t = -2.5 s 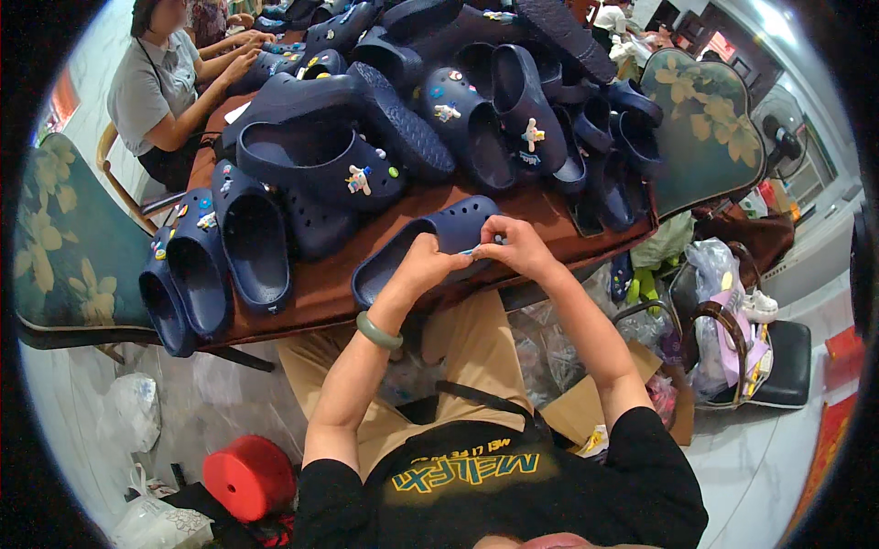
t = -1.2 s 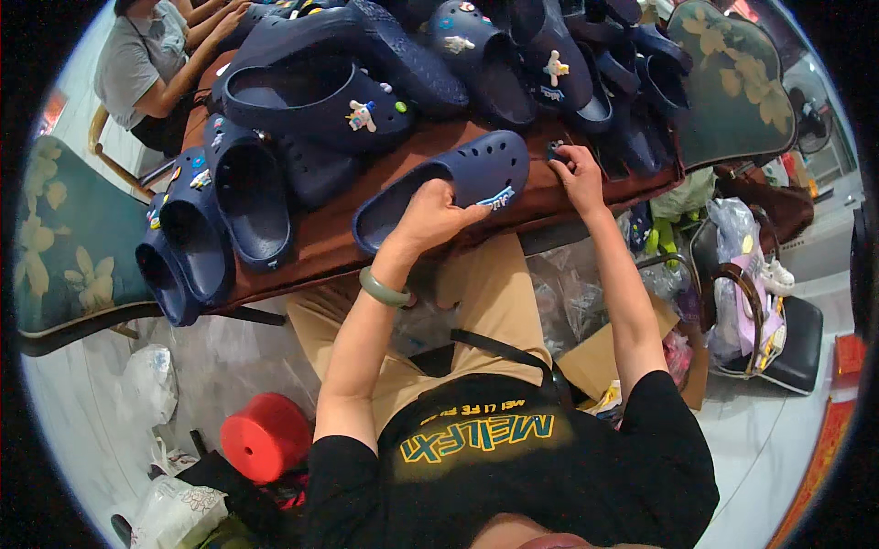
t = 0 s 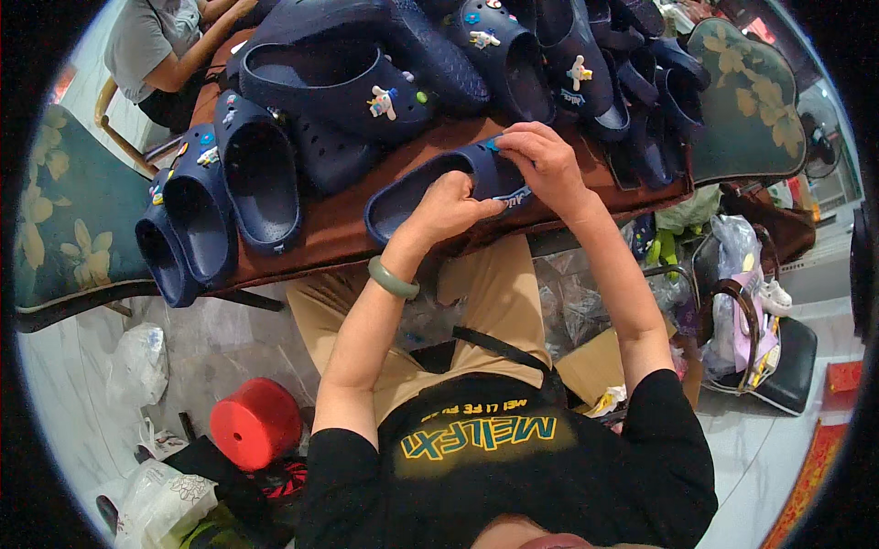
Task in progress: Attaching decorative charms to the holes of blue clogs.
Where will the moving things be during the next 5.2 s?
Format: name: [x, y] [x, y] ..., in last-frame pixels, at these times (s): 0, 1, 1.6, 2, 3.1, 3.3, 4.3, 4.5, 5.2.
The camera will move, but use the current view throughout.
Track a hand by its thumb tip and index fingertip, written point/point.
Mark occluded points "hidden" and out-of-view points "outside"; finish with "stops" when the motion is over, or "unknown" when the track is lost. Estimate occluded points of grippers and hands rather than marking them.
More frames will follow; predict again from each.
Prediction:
small white rabbit charm: hidden [579, 136] [551, 132] [518, 143] [522, 143] [521, 144] [523, 145] [521, 145] [512, 147]
small teal charm: hidden [564, 153] hidden hidden [568, 153] [565, 151] [533, 162] [530, 161] [521, 163]
left hand: [496, 204]/[485, 202] [501, 203]/[501, 188] [498, 206]/[501, 184] [499, 205]/[497, 195] [499, 199]/[502, 181] [500, 200]/[503, 181] [498, 204]/[503, 185] [498, 203]/[495, 194] [500, 212]/[468, 213]
right hand: [511, 152]/[505, 139] [577, 137]/[575, 133] [552, 142]/[552, 128] [537, 154]/[525, 140] [564, 150]/[573, 142] [565, 151]/[567, 146] [540, 176]/[536, 161] [538, 175]/[534, 159] [540, 186]/[525, 168]

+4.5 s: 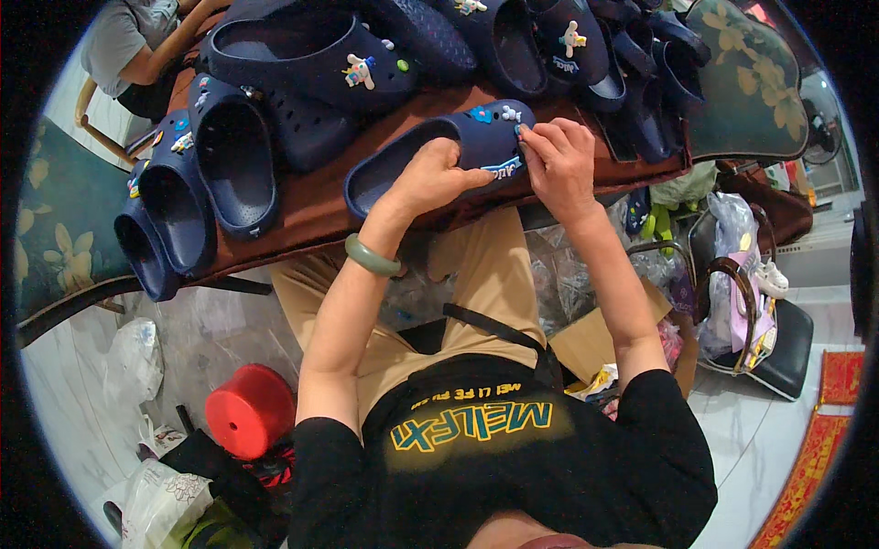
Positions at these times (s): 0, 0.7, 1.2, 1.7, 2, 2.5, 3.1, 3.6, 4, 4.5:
navy blue clog: [439, 155] [431, 162] [444, 165] [443, 163] [455, 162] [154, 205] [118, 221] [119, 229] stops
navy blue clog: [567, 37] [567, 37] [567, 37] [567, 37] [567, 37] [567, 37] [567, 37] [567, 37] [567, 37] [568, 10]
blue and white Alice lettering charm: [504, 169] [499, 172] [508, 176] [504, 170] [507, 175] [160, 175] [121, 178] stops
blue flower charm: [479, 114] [472, 118] [482, 125] [475, 118] [479, 124] [103, 212] [90, 204] stops
small white rabbit charm: [511, 113] [500, 115] [507, 119] [500, 113] [504, 118] [113, 151] [91, 180] stops
small teal charm: [521, 129] [512, 132] [528, 136] [520, 131] [519, 139] [127, 143] [100, 167] stops
left hand: [487, 175]/[484, 165] [489, 184]/[455, 185] [501, 187]/[464, 188] [501, 181]/[468, 183] [503, 184]/[470, 184] [167, 207]/[162, 188] [128, 184]/[121, 183] [174, 177]/[127, 173] [346, 83]/[329, 46] [558, 20]/[538, 7]
right hand: [530, 145]/[525, 128] [532, 156]/[515, 137] [530, 140]/[535, 120] [525, 133]/[514, 113] [537, 105]/[525, 96] [528, 110]/[521, 110] [526, 113]/[520, 113] [521, 114]/[515, 115] [518, 116]/[513, 114] [512, 115]/[509, 113]

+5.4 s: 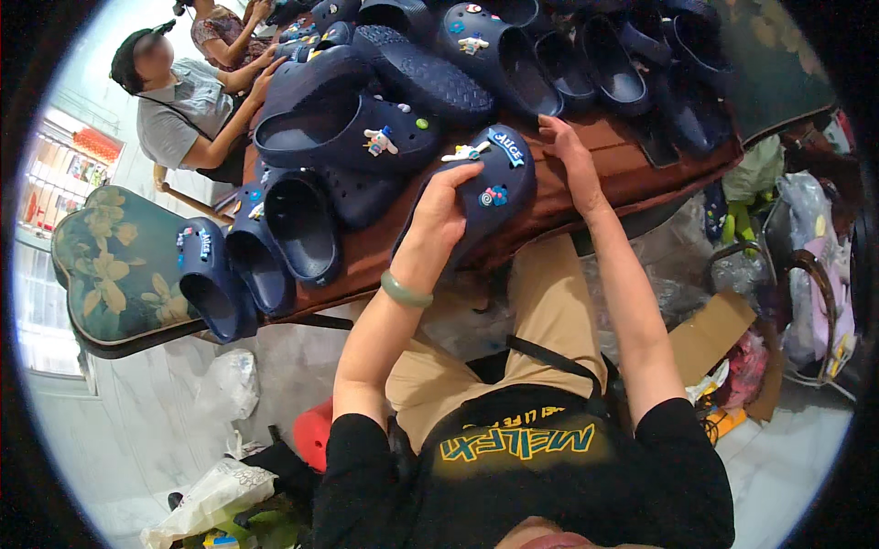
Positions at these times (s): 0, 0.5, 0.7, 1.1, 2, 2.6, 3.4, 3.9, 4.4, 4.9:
blue and white Alice lettering charm: [507, 147] [524, 139] [530, 135] [554, 148] hidden hidden [560, 161] stops
white long-eared puppy charm: [466, 152] [478, 145] [481, 145] [479, 149] [463, 151] [529, 108] [551, 147] stops
blue flower charm: [499, 194] [510, 191] [511, 190] [512, 193] [507, 194] [511, 193] [509, 193] [516, 197] hidden hidden
small pink and white charm: [486, 199] [502, 194] [505, 190] [505, 194] [503, 191] [505, 192] [500, 195] [506, 196] hidden hidden
left hand: [478, 165]/[487, 156] [502, 172]/[508, 155] [508, 166]/[515, 153] [509, 172]/[512, 155] [506, 176]/[510, 162] [502, 162]/[509, 167] [498, 164]/[505, 169] [498, 162]/[505, 165] [501, 162]/[512, 163] [492, 150]/[513, 163]
right hand: [556, 131]/[543, 116] [511, 145]/[511, 129] [522, 141]/[523, 137] [543, 141]/[542, 143] [490, 141]/[483, 139] [535, 104]/[540, 101] [506, 203]/[505, 184] [508, 197]/[513, 185] [590, 128]/[592, 117] [583, 158]/[562, 148]

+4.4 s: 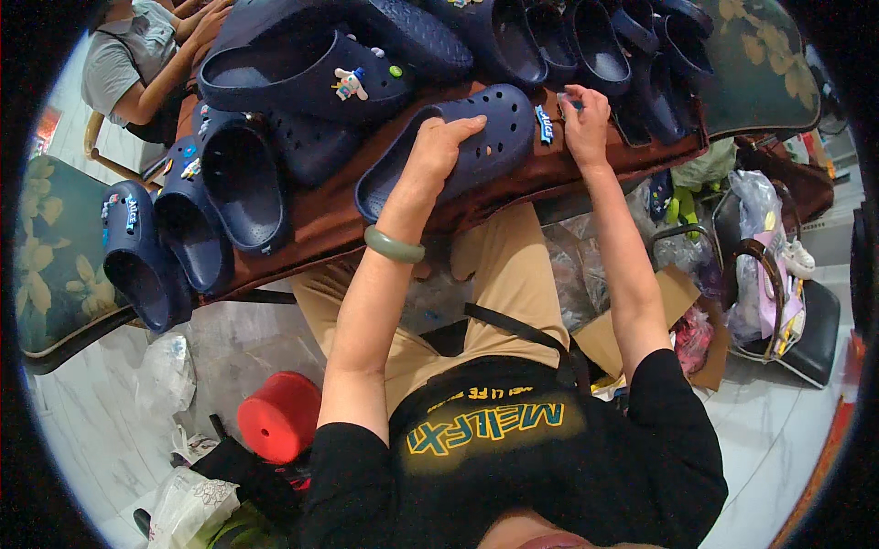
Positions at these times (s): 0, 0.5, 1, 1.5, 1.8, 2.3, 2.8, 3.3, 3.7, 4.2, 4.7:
blue and white Alice lettering charm: [544, 124] [539, 122] [552, 105] [499, 135] [497, 152] [499, 147] [508, 145] [513, 155] stops
white long-eared puppy charm: [566, 99] [566, 99] [566, 99] [566, 99] [566, 99] [566, 99] [566, 99] [573, 98] [556, 67] [466, 103] [467, 109]
left hand: [480, 118]/[489, 121] [473, 104]/[489, 121] [472, 100]/[489, 122] [464, 97]/[484, 122] [471, 102]/[485, 125] [484, 116]/[487, 119] [496, 146]/[495, 126] [497, 153]/[491, 125] [502, 153]/[496, 115] [503, 156]/[496, 125] [500, 154]/[502, 141]
right hand: [565, 97]/[569, 87] [554, 125]/[534, 113] [547, 113]/[552, 100] [513, 141]/[510, 125] [519, 158]/[504, 139] [517, 178]/[506, 140] [534, 148]/[519, 123] [573, 106]/[576, 94] [574, 82]/[570, 71] [505, 105]/[489, 91] [520, 114]/[485, 101]

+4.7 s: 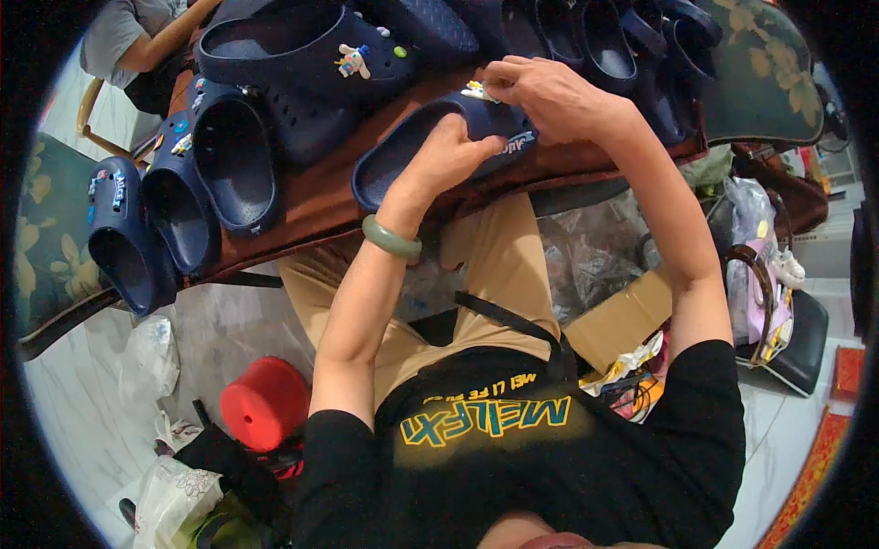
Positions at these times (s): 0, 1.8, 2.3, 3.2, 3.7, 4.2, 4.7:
white long-eared puppy charm: [478, 92] [484, 88] [484, 88] [485, 93] [485, 90] [494, 102] [495, 99]
blue flower charm: hidden [529, 98] [515, 84] stops
left hand: [502, 143]/[504, 130] [499, 153]/[499, 119] [503, 150]/[502, 108] [501, 157]/[497, 118] [501, 153]/[502, 117] [507, 165]/[511, 124] [507, 165]/[510, 123]
right hand: [524, 104]/[490, 89] [535, 112]/[537, 99] [526, 94]/[526, 83] [519, 92]/[516, 77] [514, 89]/[506, 81] [520, 104]/[501, 84] [519, 102]/[507, 91]

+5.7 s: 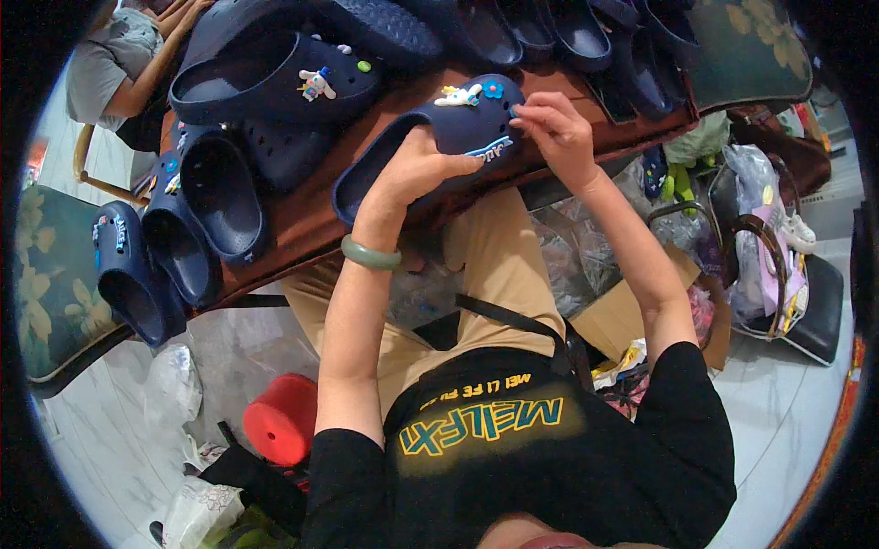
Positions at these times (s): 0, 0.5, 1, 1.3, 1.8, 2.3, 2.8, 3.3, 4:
navy blue clog: [429, 147] [428, 150] [428, 152] [423, 146] [424, 161] [136, 215] [157, 209] [154, 210] [161, 216]
navy blue clog: [478, 25] [478, 25] [478, 25] [478, 25] [478, 25] [478, 25] [478, 25] [478, 25] [464, 7]
blue and white Alice lettering charm: [490, 150] [491, 151] [491, 153] [487, 145] [494, 153] [147, 192] [166, 166] stops
white long-eared puppy charm: [457, 96] [458, 98] [460, 99] [452, 92] [448, 105] [94, 208] [127, 187] stops
blue flower charm: [492, 88] [493, 92] [493, 92] [485, 87] [484, 96] [99, 158] [128, 164] stops
small pink and white charm: [515, 121] [506, 125] [506, 128] [501, 118] [503, 129] [126, 157] [149, 154] stops
left hand: [483, 163]/[478, 119] [485, 165]/[480, 118] [488, 165]/[486, 120] [479, 156]/[482, 118] [487, 170]/[488, 130] [157, 236]/[149, 215] [181, 173]/[177, 182] [192, 177]/[171, 194] [473, 2]/outside
right hand: [516, 125]/[519, 110] [531, 141]/[509, 127] [539, 148]/[505, 128] [534, 139]/[503, 121] [526, 99]/[520, 89] [531, 96]/[519, 90] [527, 102]/[516, 96] [522, 105]/[511, 98] [517, 106]/[508, 101]

